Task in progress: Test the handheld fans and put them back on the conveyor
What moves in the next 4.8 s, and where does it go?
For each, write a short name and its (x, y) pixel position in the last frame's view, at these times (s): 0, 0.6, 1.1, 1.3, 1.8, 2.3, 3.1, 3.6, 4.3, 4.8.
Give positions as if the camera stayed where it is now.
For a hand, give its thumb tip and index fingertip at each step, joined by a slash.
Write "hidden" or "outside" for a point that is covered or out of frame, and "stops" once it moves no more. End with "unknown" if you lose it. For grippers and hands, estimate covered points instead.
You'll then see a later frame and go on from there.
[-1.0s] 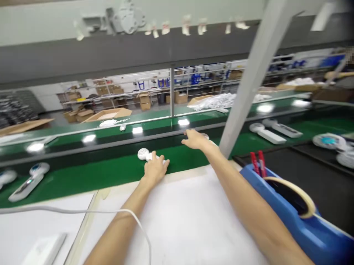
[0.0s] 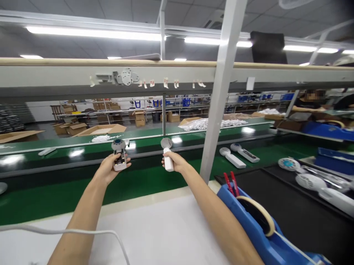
white handheld fan with teal center: (119, 154) (117, 146) (116, 142) (115, 143) (112, 141) (106, 143) (105, 145) (109, 146) (86, 160) (81, 158)
white handheld fan with teal center: (168, 155) (157, 149) (153, 142) (154, 142) (151, 143) (153, 143) (155, 143) (155, 144) (162, 153) (166, 163)
left hand: (121, 156)/(123, 155) (133, 153)/(131, 137) (135, 153)/(128, 133) (134, 153)/(126, 131) (133, 152)/(124, 131) (130, 154)/(125, 133) (132, 153)/(126, 133) (134, 153)/(128, 134) (132, 151)/(120, 147) (102, 147)/(99, 155)
right hand: (163, 156)/(165, 156) (160, 148)/(154, 146) (157, 157)/(154, 138) (159, 157)/(154, 137) (156, 159)/(151, 139) (158, 159)/(152, 138) (157, 155)/(154, 137) (157, 156)/(153, 138) (162, 142)/(156, 140) unknown

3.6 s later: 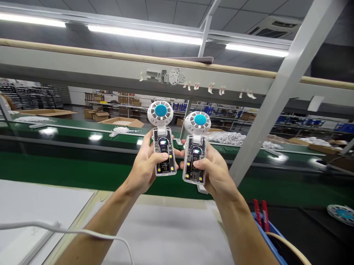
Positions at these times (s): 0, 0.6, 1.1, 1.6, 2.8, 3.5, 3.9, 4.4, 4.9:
white handheld fan with teal center: (163, 140) (148, 148) (122, 142) (150, 169) (53, 160) stops
white handheld fan with teal center: (196, 148) (205, 159) (192, 167) (184, 173) (88, 164) stops
white handheld fan with teal center: (202, 189) (202, 189) (202, 189) (202, 189) (145, 169) (144, 131) (155, 131) (163, 133) (160, 135)
white handheld fan with teal center: (283, 182) (283, 182) (283, 182) (283, 182) (187, 159) (193, 142) stops
left hand: (173, 152)/(164, 131) (163, 148)/(152, 141) (144, 139)/(139, 145) (159, 166)/(156, 165) (153, 173)/(149, 166) (155, 140)/(154, 128) (161, 142)/(155, 125) (167, 146)/(160, 126) (166, 149)/(160, 128)
right hand: (191, 161)/(187, 141) (202, 148)/(191, 144) unknown

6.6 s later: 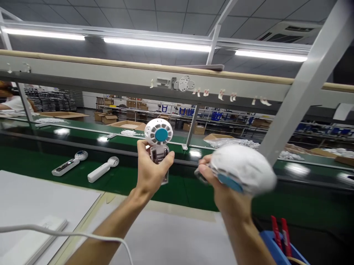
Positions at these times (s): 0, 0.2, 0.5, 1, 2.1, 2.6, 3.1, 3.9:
white handheld fan with teal center: (159, 149) (150, 149) (146, 147) (130, 149) (151, 163) (158, 155) (164, 149) (182, 182)
white handheld fan with teal center: (232, 170) (224, 168) (217, 166) (207, 164) (188, 187) (174, 187) stops
left hand: (173, 152)/(155, 146) (159, 152)/(143, 144) (158, 147)/(155, 150) (155, 145)/(149, 148) (151, 147)/(149, 150) unknown

